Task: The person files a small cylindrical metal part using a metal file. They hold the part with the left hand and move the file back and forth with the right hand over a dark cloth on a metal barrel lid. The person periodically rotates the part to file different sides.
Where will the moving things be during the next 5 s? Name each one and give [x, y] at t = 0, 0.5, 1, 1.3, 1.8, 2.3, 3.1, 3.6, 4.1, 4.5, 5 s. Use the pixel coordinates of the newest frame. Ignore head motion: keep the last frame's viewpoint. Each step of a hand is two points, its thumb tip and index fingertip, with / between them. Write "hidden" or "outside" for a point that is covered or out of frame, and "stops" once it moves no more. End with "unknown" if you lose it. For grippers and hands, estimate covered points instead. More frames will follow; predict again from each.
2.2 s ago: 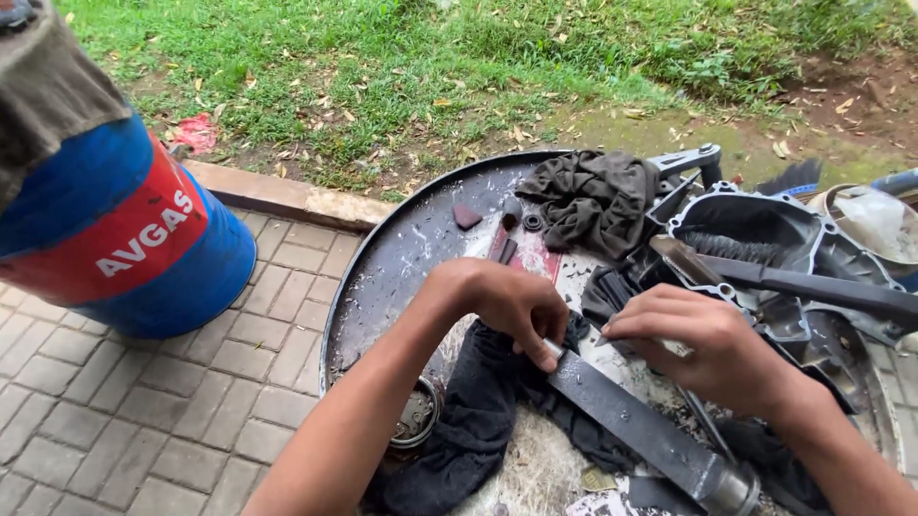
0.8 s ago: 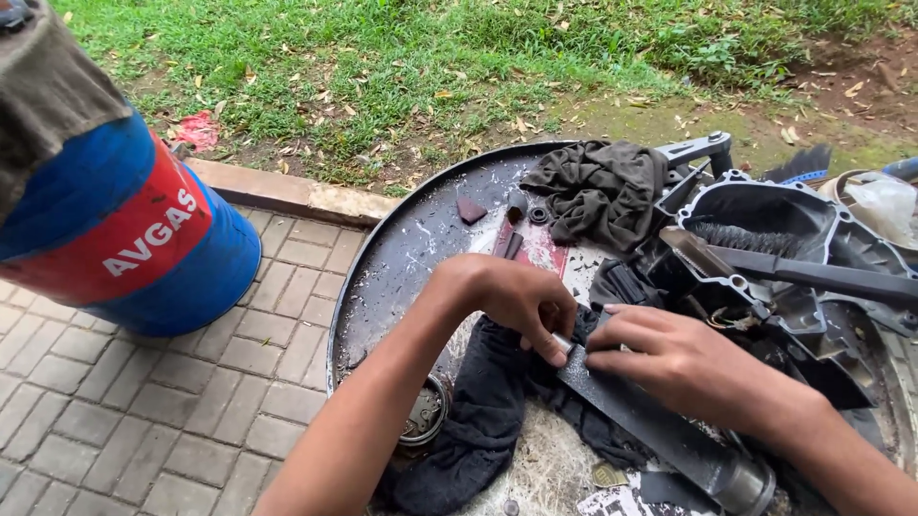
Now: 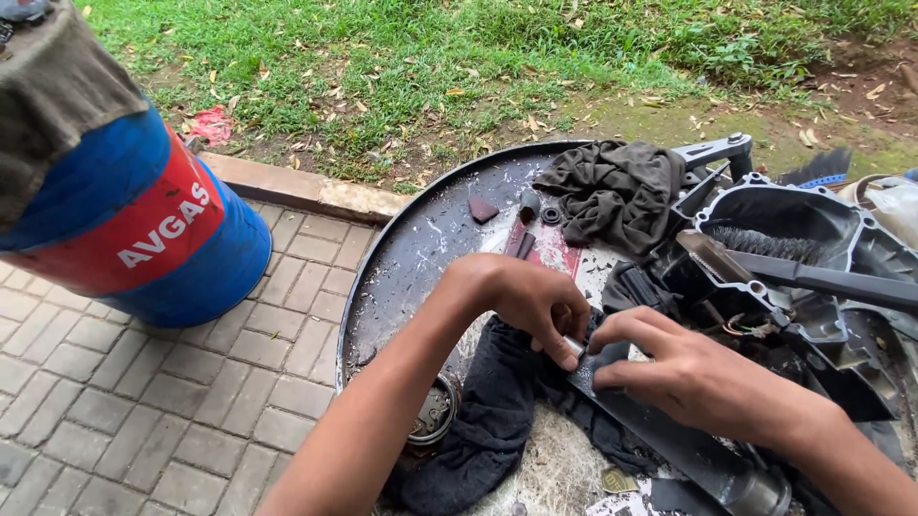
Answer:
right hand: [625, 375]/[598, 385] [623, 374]/[597, 381] [618, 365]/[595, 360] [632, 365]/[596, 362] [633, 356]/[602, 357] [622, 370]/[592, 368] [624, 368]/[592, 362] [615, 379]/[587, 375] [615, 387]/[584, 387] [625, 372]/[596, 364] [625, 368]/[598, 364]

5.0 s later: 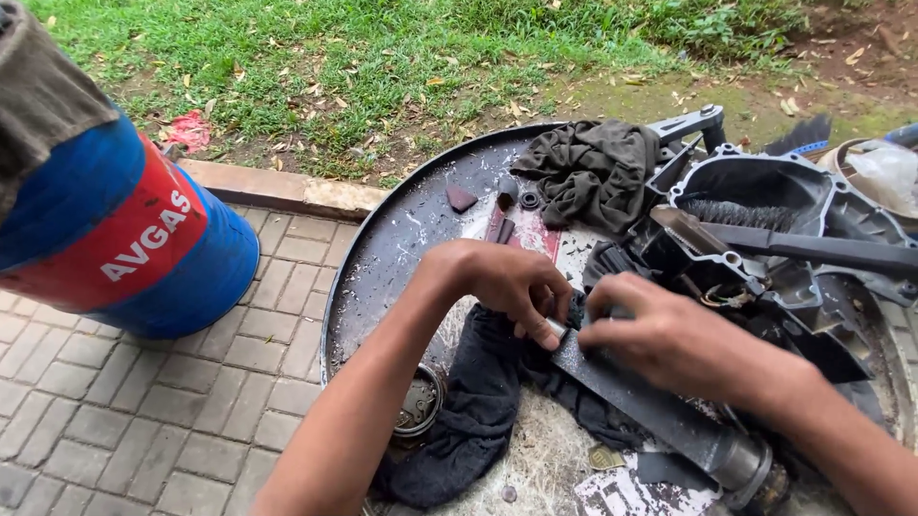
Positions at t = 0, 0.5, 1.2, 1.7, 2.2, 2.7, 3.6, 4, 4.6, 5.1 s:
small piece of dark sandpaper: [595, 321] [625, 296] [636, 294] [610, 328] [617, 346] [613, 355] [610, 356] [594, 382] [617, 355] [608, 369]
right hand: [606, 345]/[579, 343] [631, 294]/[613, 287] [636, 273]/[626, 266] [593, 353]/[586, 337] [620, 365]/[606, 365] [629, 376]/[612, 375] [627, 368]/[600, 367] [613, 381]/[587, 388] [619, 385]/[601, 368] [606, 401]/[598, 388]

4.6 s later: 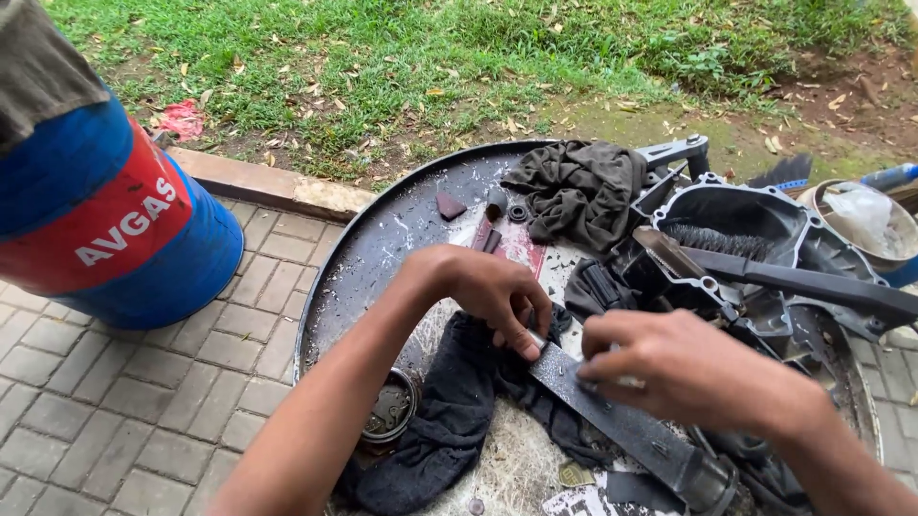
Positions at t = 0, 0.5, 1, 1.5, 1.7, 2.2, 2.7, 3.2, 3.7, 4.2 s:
small piece of dark sandpaper: [594, 373] [584, 386] [601, 345] [597, 397] [587, 437] [616, 414] [606, 414] [602, 386] [598, 422] [602, 391]
right hand: [593, 403]/[577, 385] [580, 418]/[573, 405] [609, 360]/[589, 354] [597, 430]/[583, 418] [599, 477]/[577, 450] [593, 446]/[587, 414] [585, 445]/[577, 427] [591, 410]/[574, 398] [581, 467]/[575, 428] [590, 428]/[577, 400]

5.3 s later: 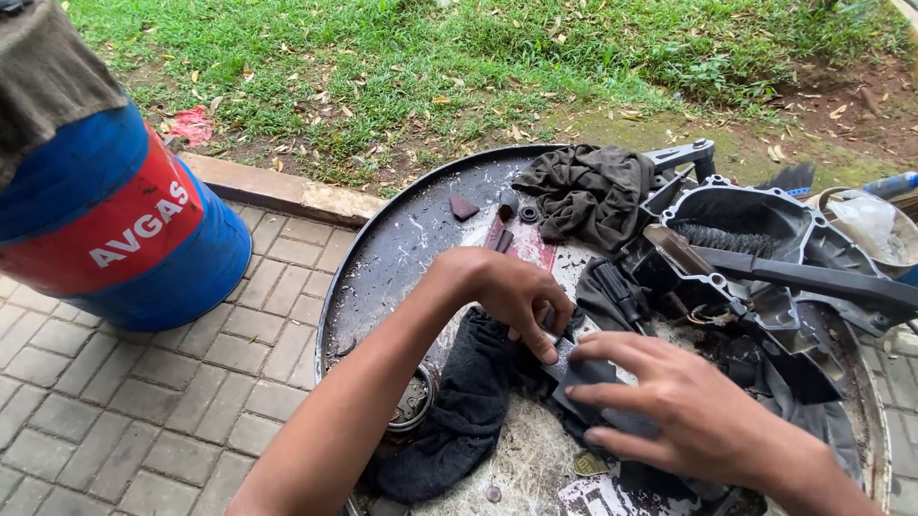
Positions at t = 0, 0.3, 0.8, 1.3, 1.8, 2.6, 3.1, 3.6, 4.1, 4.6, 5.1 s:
small piece of dark sandpaper: [598, 390] [596, 374] [611, 386] [620, 388] [633, 401] [620, 396] [623, 394] [630, 396] [610, 402] [620, 367] [626, 375]
left hand: [551, 364]/[550, 346] [554, 365]/[551, 347] [554, 363]/[552, 347] [555, 362]/[550, 344] [586, 360]/[555, 337] [591, 348]/[558, 332] [597, 345]/[556, 325] [604, 347]/[555, 327] [590, 326]/[559, 326] [586, 327]/[547, 330] [588, 325]/[547, 331]
right hand: [587, 443]/[563, 397] [594, 431]/[567, 392] [617, 430]/[590, 406] [614, 414]/[604, 387] [613, 431]/[615, 414] [614, 420]/[612, 403] [606, 429]/[622, 413] [600, 428]/[603, 394] [599, 446]/[595, 425] [611, 406]/[599, 376] [613, 411]/[597, 371]

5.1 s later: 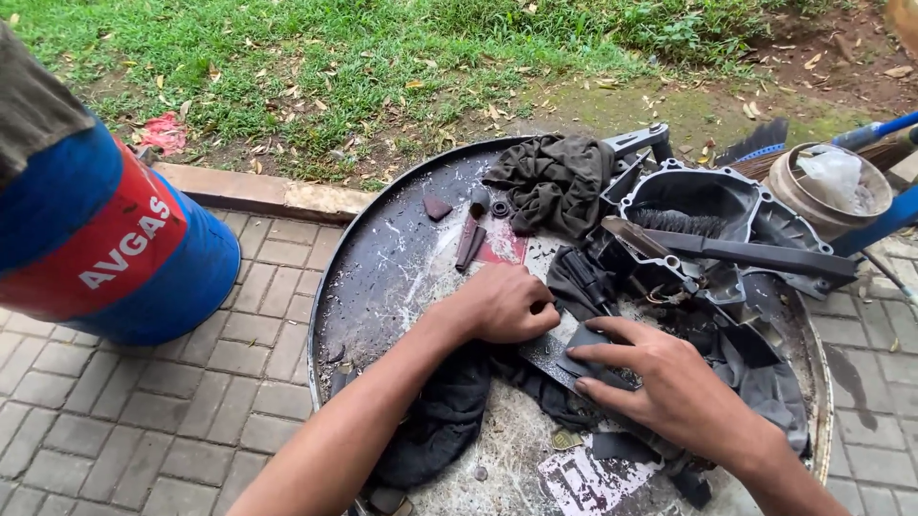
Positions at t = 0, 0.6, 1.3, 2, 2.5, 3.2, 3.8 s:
small piece of dark sandpaper: [591, 354] [597, 380] [590, 353] [587, 342] [575, 392] [583, 354] [586, 341]
right hand: [580, 388]/[566, 352] [594, 423]/[567, 378] [578, 383]/[574, 357] [585, 375]/[571, 351] [564, 414]/[561, 410] [577, 390]/[559, 373] [581, 371]/[571, 347]

